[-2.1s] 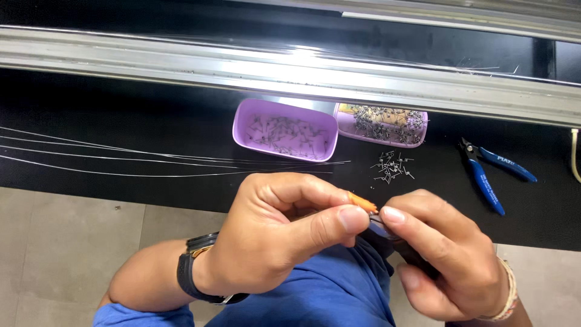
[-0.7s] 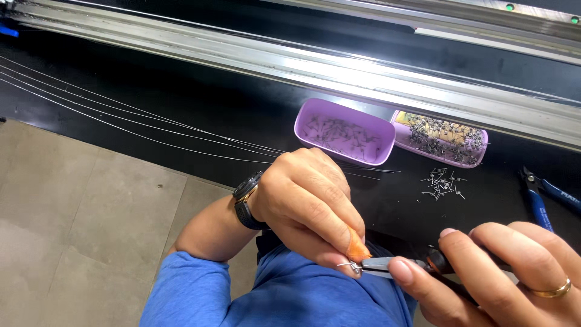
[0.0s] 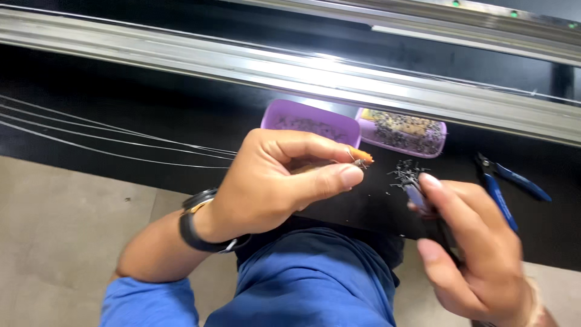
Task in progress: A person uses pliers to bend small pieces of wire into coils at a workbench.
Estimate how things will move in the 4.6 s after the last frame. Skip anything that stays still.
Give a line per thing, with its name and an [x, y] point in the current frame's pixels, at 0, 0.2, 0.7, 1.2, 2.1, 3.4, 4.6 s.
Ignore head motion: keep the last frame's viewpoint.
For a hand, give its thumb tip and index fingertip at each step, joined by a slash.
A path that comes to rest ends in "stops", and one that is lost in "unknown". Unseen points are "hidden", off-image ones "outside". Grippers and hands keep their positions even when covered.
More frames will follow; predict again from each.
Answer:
black-handled flat-nose pliers: [432, 223] [416, 220] [409, 225] [506, 203] [473, 251] [495, 194] [413, 217]
blue-handled wire cutters: [501, 180] [501, 180] [501, 180] [501, 180] [470, 217] [493, 174] [497, 178]
small amber-handled screwdriver: [309, 167] [322, 178] [327, 183] [328, 183] hidden hidden [361, 200]
small wire coil: [360, 163] [377, 170] [383, 179] [381, 180] [412, 208] hidden hidden
left hand: [356, 178]/[359, 160] [367, 189]/[376, 168] [372, 195]/[383, 175] [373, 193]/[380, 177] [403, 207]/[409, 200] [310, 138]/[322, 122] [379, 201]/[391, 177]
right hand: [428, 239]/[431, 182] [408, 241]/[408, 184] [408, 243]/[404, 189] [498, 200]/[496, 181] [457, 244]/[468, 226] [483, 192]/[499, 189] [415, 216]/[408, 208]

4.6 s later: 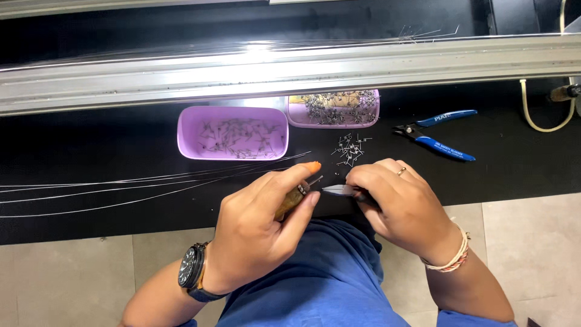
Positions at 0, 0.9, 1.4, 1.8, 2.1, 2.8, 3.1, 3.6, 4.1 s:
black-handled flat-nose pliers: [361, 193] [394, 248] [373, 218] [363, 223] [366, 227] [351, 231] [356, 229] [362, 226] [372, 224]
small amber-handled screwdriver: [291, 200] [312, 233] [266, 208] [264, 218] [259, 230] [273, 211] [256, 219] [246, 214] hidden
small wire coil: hidden [360, 208] [322, 183] [331, 188] [332, 201] [322, 185] [321, 189] [324, 198] [258, 264]
left hand: [312, 193]/[314, 167] [352, 228]/[354, 201] [305, 213]/[316, 179] [308, 222]/[315, 188] [305, 238]/[309, 206] [289, 235]/[304, 207] [297, 224]/[305, 190] [299, 204]/[307, 201] [274, 274]/[262, 252]
right hand: [364, 191]/[353, 186] [365, 216]/[398, 237] [370, 234]/[377, 180] [364, 239]/[360, 186] [369, 249]/[359, 195] [352, 250]/[344, 192] [359, 248]/[348, 193] [369, 240]/[346, 194] [373, 251]/[352, 229]

